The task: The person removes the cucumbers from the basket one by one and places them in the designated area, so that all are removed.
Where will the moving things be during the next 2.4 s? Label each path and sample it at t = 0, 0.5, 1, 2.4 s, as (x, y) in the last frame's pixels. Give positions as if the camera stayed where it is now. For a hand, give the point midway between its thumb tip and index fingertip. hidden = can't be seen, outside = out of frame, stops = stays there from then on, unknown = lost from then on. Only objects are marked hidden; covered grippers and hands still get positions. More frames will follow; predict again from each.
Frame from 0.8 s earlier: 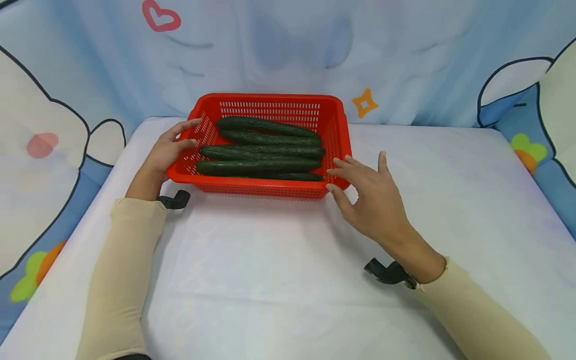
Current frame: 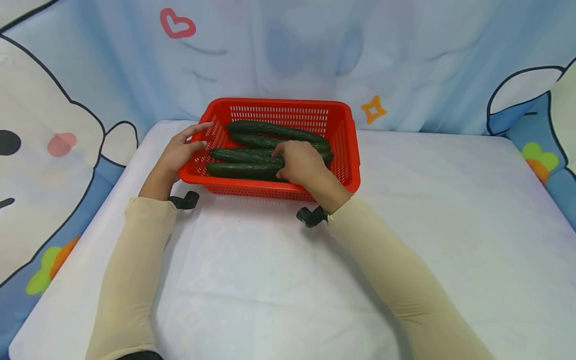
long dark green cucumber: (267, 171) (268, 171) (268, 172) (268, 153)
right hand: (291, 166) (293, 169) (293, 172) (289, 153)

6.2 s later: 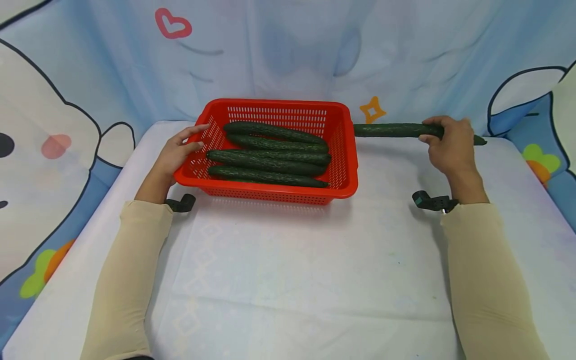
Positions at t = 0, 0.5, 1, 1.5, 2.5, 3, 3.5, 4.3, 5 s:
long dark green cucumber: (414, 130) (405, 143) (402, 147) (400, 150) (400, 153) (405, 153) stops
right hand: (438, 127) (426, 142) (425, 146) (423, 150) (426, 148) (412, 139) (363, 140) (315, 174) (310, 184)

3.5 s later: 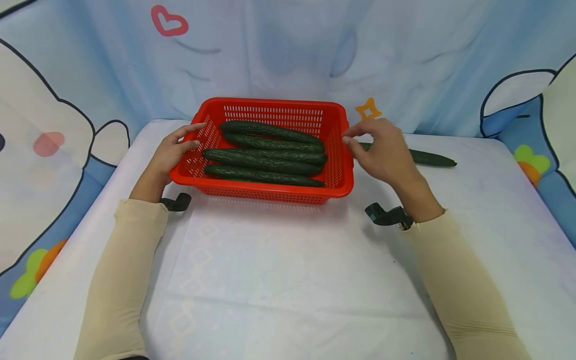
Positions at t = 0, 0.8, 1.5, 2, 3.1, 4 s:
right hand: (359, 140) (312, 174) (307, 183) (308, 186) (310, 192) (316, 195)

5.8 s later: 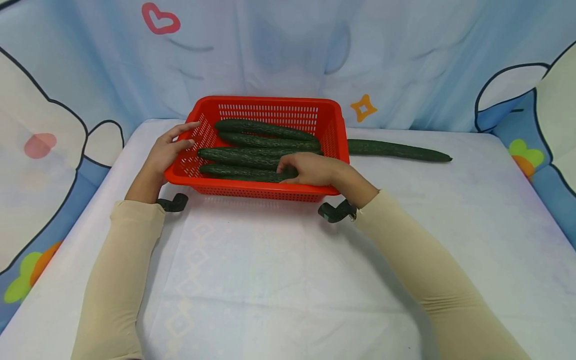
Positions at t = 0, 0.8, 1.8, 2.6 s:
long dark green cucumber: (273, 178) (263, 173) (258, 166) (261, 161)
right hand: (296, 180) (291, 173) (292, 166) (298, 162)

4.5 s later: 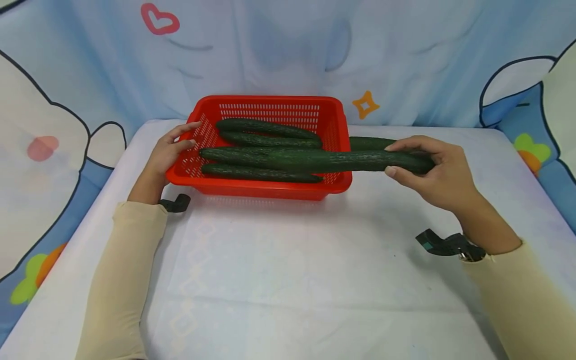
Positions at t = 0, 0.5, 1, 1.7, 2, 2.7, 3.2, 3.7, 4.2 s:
long dark green cucumber: (349, 161) (392, 145) (418, 134) (401, 152) (396, 155) stops
right hand: (402, 162) (443, 148) (463, 140) (436, 156) (432, 156) (439, 156) stops

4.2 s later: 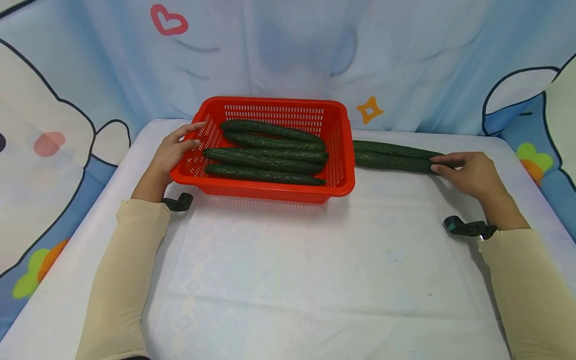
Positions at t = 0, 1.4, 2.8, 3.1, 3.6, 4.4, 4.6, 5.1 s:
right hand: (445, 162) (341, 189) (302, 178) (300, 181) (301, 187) (298, 178) (297, 173) (293, 172)

